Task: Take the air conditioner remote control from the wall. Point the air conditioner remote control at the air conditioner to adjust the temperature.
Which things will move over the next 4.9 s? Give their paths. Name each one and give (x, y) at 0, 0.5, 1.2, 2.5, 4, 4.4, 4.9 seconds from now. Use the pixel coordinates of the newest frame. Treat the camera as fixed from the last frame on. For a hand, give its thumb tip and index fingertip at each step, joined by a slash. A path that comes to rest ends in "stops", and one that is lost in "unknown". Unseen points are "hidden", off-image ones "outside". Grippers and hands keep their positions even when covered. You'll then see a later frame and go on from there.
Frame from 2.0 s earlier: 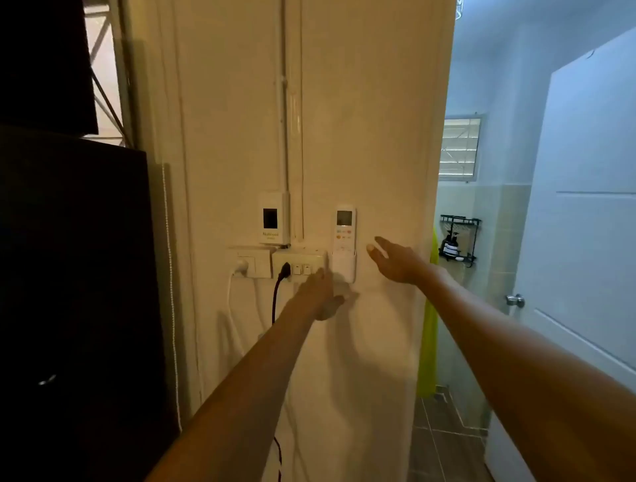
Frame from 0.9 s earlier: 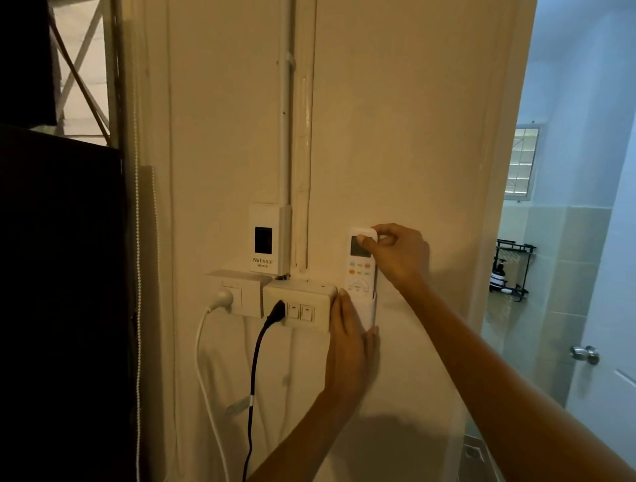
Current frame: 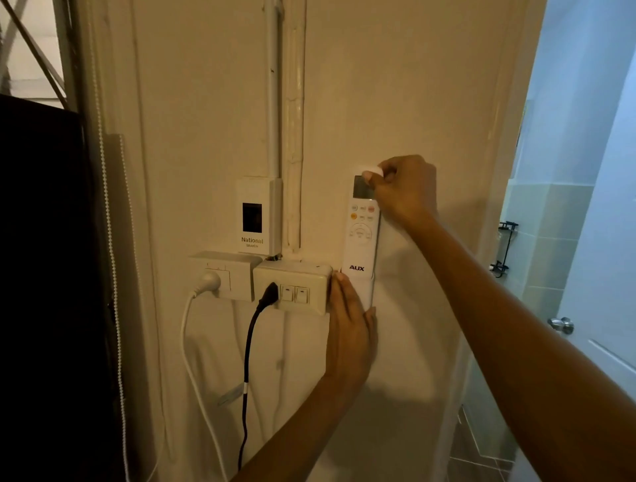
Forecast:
white AUX remote control: (362, 222) (383, 233) (364, 287) (78, 433) hidden hidden hidden
left hand: (374, 311)/(342, 280) (366, 301)/(346, 271) (340, 282)/(360, 279) outside/(26, 428) unknown
right hand: (365, 171)/(371, 180) (389, 174)/(395, 180) (364, 224)/(370, 232) outside/(108, 408) unknown

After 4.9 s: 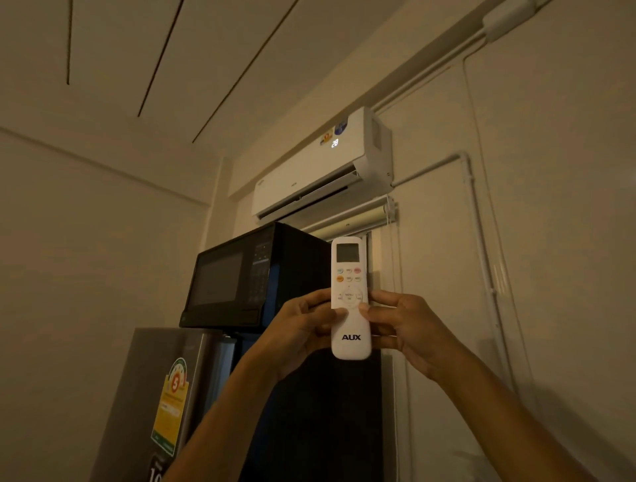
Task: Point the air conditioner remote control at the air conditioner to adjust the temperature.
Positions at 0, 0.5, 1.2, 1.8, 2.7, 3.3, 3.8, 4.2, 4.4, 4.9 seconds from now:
white AUX remote control: (350, 296) (342, 291) (339, 297) (346, 301) (341, 306) (337, 311) stops
left hand: (341, 312)/(346, 289) (332, 306)/(338, 282) (330, 314)/(335, 290) (337, 320)/(342, 295) (332, 323)/(338, 294) (328, 329)/(332, 299) (325, 332)/(331, 302) stops
right hand: (359, 309)/(355, 287) (350, 302)/(346, 282) (353, 282)/(345, 285) (351, 283)/(348, 291) (347, 288)/(344, 297) (342, 293)/(339, 303) (341, 295)/(338, 304) (343, 296)/(338, 304) (343, 296)/(339, 305) (343, 309)/(334, 307)

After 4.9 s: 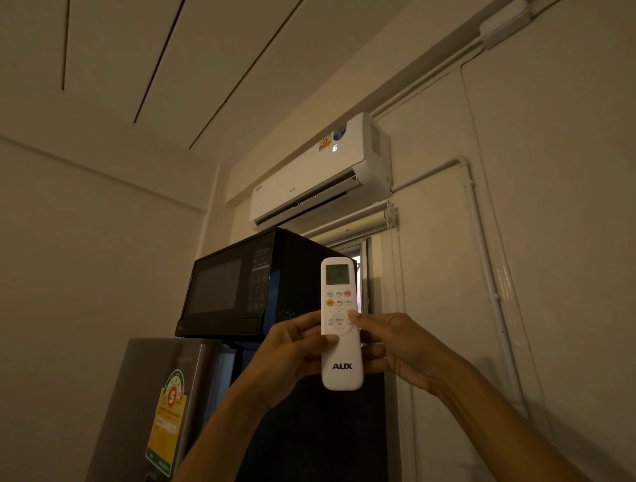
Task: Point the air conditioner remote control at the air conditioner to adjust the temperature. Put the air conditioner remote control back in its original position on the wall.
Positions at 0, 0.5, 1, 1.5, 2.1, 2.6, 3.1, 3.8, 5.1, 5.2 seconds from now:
white AUX remote control: (340, 322) (343, 324) (344, 323) (343, 326) (356, 350) (440, 445) outside outside outside outside
left hand: (332, 340)/(337, 311) (332, 343)/(339, 312) (334, 342)/(341, 311) (335, 345)/(340, 314) (348, 372)/(353, 341) (438, 479)/(434, 435) outside outside outside outside
right hand: (351, 317)/(340, 315) (351, 340)/(343, 319) (351, 337)/(344, 316) (351, 340)/(344, 318) (364, 367)/(356, 342) (452, 473)/(436, 434) outside outside/(601, 474) (631, 394)/(624, 389) (628, 397)/(621, 392)

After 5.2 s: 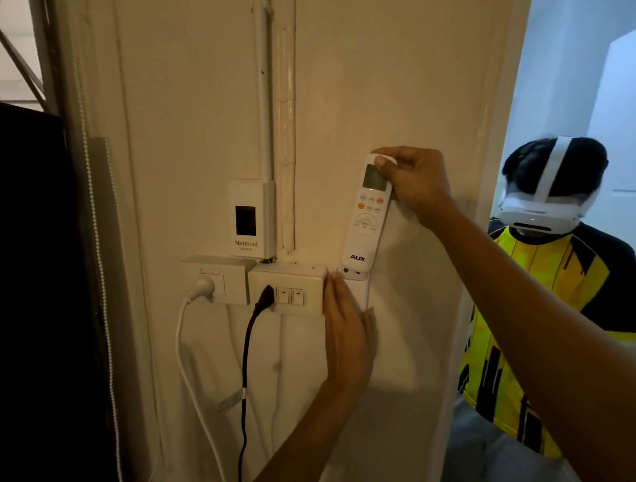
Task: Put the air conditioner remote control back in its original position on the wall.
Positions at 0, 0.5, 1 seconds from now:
white AUX remote control: (368, 215) (359, 235) (353, 245)
right hand: (377, 159)/(373, 156) (365, 183)/(359, 177) (358, 193)/(354, 184)

